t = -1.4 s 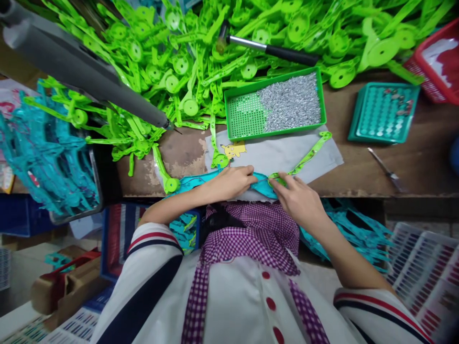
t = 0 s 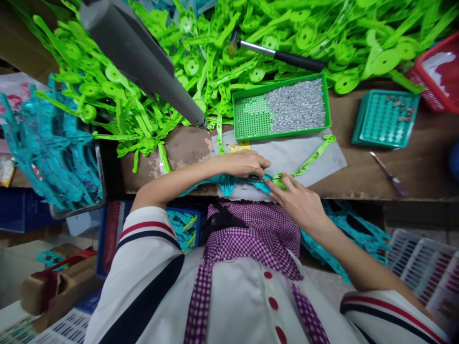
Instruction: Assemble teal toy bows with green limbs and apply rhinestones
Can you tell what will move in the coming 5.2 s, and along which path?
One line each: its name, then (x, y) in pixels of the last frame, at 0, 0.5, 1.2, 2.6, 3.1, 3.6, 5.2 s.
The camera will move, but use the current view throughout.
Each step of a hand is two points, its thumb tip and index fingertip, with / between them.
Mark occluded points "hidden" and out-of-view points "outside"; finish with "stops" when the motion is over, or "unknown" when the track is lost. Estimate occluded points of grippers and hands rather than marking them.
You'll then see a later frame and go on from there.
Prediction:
left hand: (254, 173)/(255, 182) (254, 174)/(257, 183) (168, 120)/(171, 121) (192, 77)/(192, 72) unknown
right hand: (273, 193)/(267, 180) (273, 196)/(268, 181) (250, 141)/(248, 139) (222, 61)/(211, 52) (226, 70)/(214, 64) (220, 65)/(213, 54) (235, 158)/(223, 166)

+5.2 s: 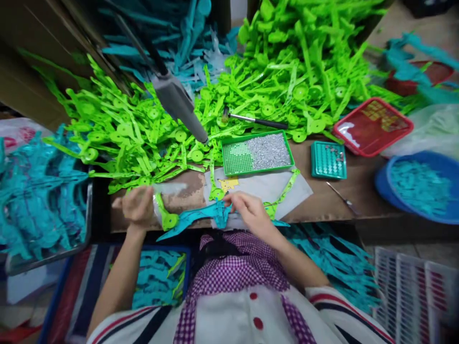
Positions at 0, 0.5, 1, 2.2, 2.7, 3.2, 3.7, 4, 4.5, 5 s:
translucent plastic limb insert: hidden (328, 196) (323, 190) (290, 194) (292, 194) (293, 194) (290, 199) stops
left hand: (149, 182)/(147, 171) (245, 208)/(264, 206) (290, 186)/(294, 187) (290, 187)/(292, 188) (290, 188)/(298, 180) (291, 194)/(300, 177) (292, 193)/(304, 171) (292, 193)/(303, 169) (292, 194)/(296, 158) (291, 195)/(296, 161)
right hand: (229, 194)/(219, 200) (313, 203)/(303, 201) (321, 198)/(311, 197) (282, 204)/(290, 203) (281, 202)/(294, 200) (305, 187)/(304, 183) (295, 182)/(289, 176) (295, 181)/(293, 172) (301, 130)/(300, 133) (269, 109)/(273, 106)

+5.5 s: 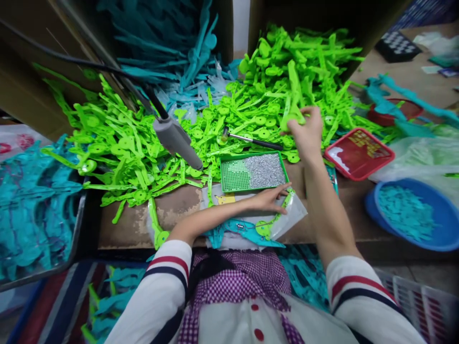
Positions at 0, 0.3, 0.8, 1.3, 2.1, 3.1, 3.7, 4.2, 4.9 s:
green bow limb half: (293, 101) (310, 208) (292, 206) (286, 202) (278, 216) (277, 214) stops
teal toy bow with green limbs: (218, 231) (218, 231) (218, 231) (218, 231) (218, 231) (213, 224) (213, 224) (211, 225) (210, 226)
left hand: (287, 215)/(291, 183) (290, 201)/(292, 185) (287, 222)/(295, 209) (284, 221)/(288, 209) (272, 232)/(275, 217) (269, 229)/(273, 215) (266, 224)/(267, 217) stops
right hand: (285, 123)/(296, 116) (293, 219)/(305, 220) (298, 211)/(300, 197) (289, 207)/(285, 197) (288, 208)/(285, 196) (287, 202)/(290, 188) (286, 201)/(289, 186) (285, 210)/(283, 198) (267, 231)/(274, 208)

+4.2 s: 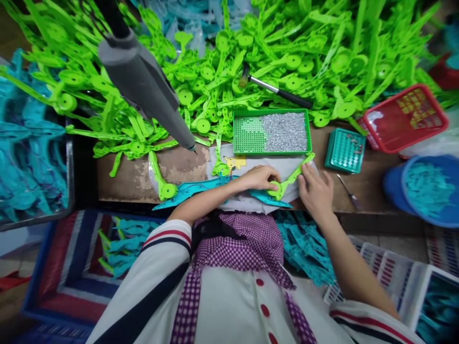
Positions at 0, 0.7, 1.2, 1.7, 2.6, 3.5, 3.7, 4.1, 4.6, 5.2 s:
gray electric screwdriver: (147, 91) (147, 91) (147, 91) (213, 102) (283, 80) (401, 120) (398, 120) (392, 119) (357, 71) (302, 78)
green bow limb half: (290, 179) (290, 178) (288, 182) (285, 186) (279, 193) (291, 178) (291, 178) (290, 179) (286, 180) (280, 191)
right hand: (299, 177)/(298, 165) (277, 196)/(286, 174) (286, 174)/(289, 158) (185, 128)/(189, 118) (254, 91)/(245, 91) (379, 125)/(361, 125) unknown

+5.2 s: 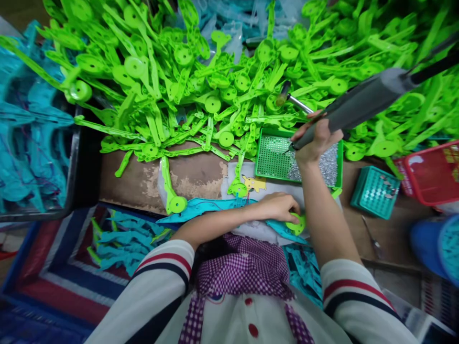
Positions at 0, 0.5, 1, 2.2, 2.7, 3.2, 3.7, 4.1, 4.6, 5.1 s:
gray electric screwdriver: (351, 107) (440, 151) (456, 250) outside (355, 106) (373, 107) (430, 279) (403, 254) (389, 253) (359, 135)
green bow limb half: (298, 223) (316, 214) (331, 226) (327, 221) (303, 227) (304, 227) (320, 224) (319, 227) (321, 227) (333, 281)
left hand: (300, 223)/(299, 216) (297, 222)/(298, 216) (295, 221)/(296, 214) (297, 220)/(297, 215) (299, 221)/(298, 215) (298, 219)/(299, 216) (297, 218)/(299, 214) (297, 218)/(299, 215) (297, 217)/(298, 215) (260, 232)/(259, 218)
right hand: (326, 117)/(308, 120) (453, 158)/(390, 144) (433, 237)/(383, 207) outside/(434, 201) (328, 120)/(305, 114) (352, 114)/(322, 103) (389, 288)/(347, 230) (356, 259)/(329, 222) (344, 250)/(331, 228) (316, 186)/(316, 169)

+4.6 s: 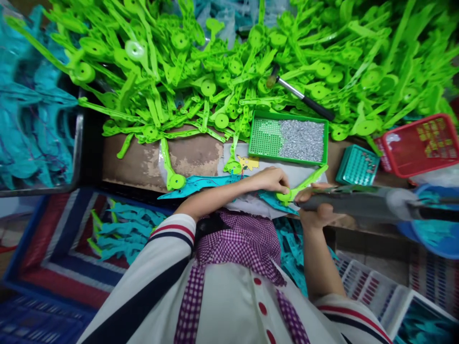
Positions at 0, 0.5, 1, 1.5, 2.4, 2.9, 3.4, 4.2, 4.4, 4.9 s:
gray electric screwdriver: (359, 204) (337, 108) (206, 39) stops
green bow limb half: (303, 185) (303, 203) stops
left hand: (286, 192)/(288, 191) (253, 204)/(252, 192) (256, 202)/(255, 186) (246, 192)/(248, 190) (249, 192)/(247, 191) (234, 179)/(233, 178) (242, 175)/(246, 177) (239, 191)/(247, 192) (237, 188)/(244, 191) (235, 190)/(243, 194)
right hand: (320, 201)/(313, 190) (296, 144)/(297, 132) (244, 166)/(238, 161) (243, 168)/(242, 165) (250, 168)/(248, 165) (252, 175)/(250, 173) (220, 195)/(221, 177) (258, 201)/(249, 189) (259, 180)/(248, 170) (252, 185)/(245, 179)

